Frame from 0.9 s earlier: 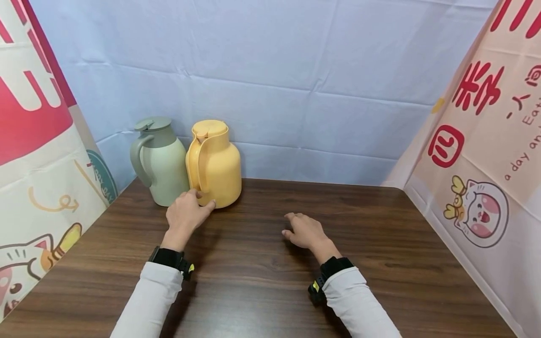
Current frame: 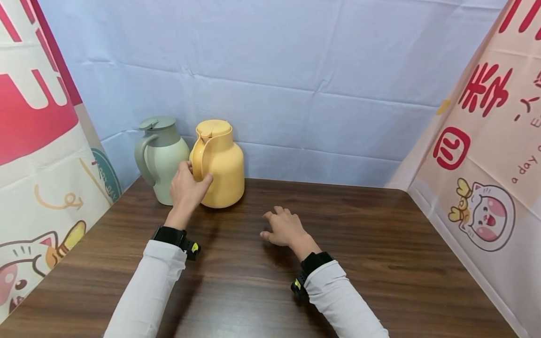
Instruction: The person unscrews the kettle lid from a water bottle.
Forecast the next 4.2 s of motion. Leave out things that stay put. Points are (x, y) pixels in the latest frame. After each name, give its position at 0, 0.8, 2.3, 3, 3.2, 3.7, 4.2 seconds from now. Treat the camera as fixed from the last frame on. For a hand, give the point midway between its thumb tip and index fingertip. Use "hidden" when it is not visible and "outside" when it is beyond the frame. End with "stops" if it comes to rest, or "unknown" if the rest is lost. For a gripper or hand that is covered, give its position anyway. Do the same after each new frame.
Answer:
yellow kettle: (219, 169) (219, 169) (229, 177) (242, 185) (246, 188) (259, 192) (272, 199)
yellow and white kettle lid: (214, 128) (214, 128) (225, 135) (239, 142) (245, 144) (260, 149) (275, 154)
left hand: (208, 170) (208, 166) (212, 174) (224, 182) (228, 183) (241, 189) (252, 195)
right hand: (269, 224) (259, 229) (271, 225) (286, 220) (291, 220) (303, 223) (315, 224)

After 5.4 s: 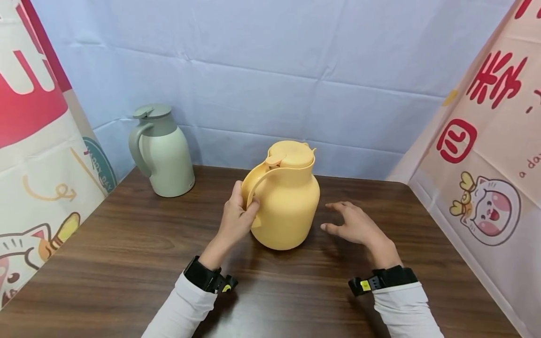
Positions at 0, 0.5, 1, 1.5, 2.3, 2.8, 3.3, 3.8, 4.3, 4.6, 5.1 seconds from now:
right hand: (330, 215) (327, 186) (312, 167) (292, 160) (280, 155) (278, 153) (278, 154) (278, 154) (279, 157) (281, 158) (294, 163)

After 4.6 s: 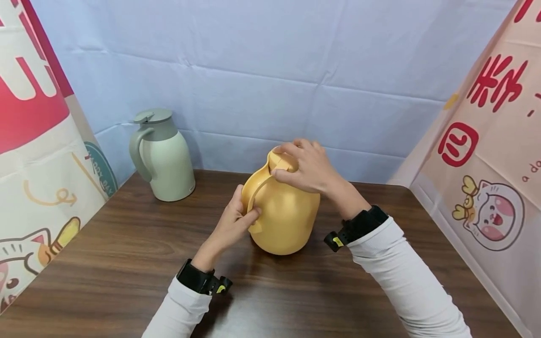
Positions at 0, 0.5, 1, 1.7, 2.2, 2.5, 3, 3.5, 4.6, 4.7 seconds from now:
right hand: (280, 162) (294, 167) (313, 171) (320, 152) (312, 148) (305, 144) (287, 142) (273, 148) (271, 162) (273, 164)

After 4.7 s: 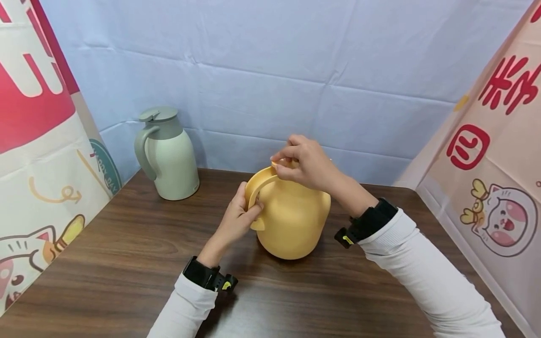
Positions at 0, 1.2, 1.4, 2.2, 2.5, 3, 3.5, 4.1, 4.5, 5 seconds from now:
right hand: (281, 165) (324, 176) (332, 173) (337, 160) (336, 161) (333, 161) (332, 158) (304, 158) (294, 162) (293, 162)

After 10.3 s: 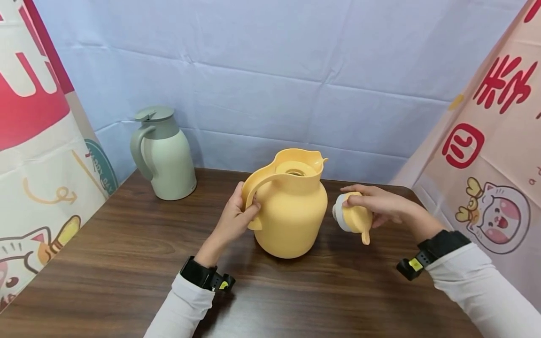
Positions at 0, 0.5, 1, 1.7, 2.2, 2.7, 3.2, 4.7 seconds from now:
yellow kettle: (289, 206) (289, 205) (289, 205) (290, 205) (289, 205) (288, 205) (289, 206) (293, 191)
yellow and white kettle lid: (353, 213) (356, 211) (353, 214) (346, 224) (346, 225) (337, 233) (334, 238) (331, 220)
left hand: (263, 199) (263, 200) (263, 200) (263, 200) (263, 200) (263, 200) (266, 204) (272, 185)
right hand: (348, 196) (363, 200) (364, 217) (355, 222) (354, 225) (347, 233) (344, 239) (339, 222)

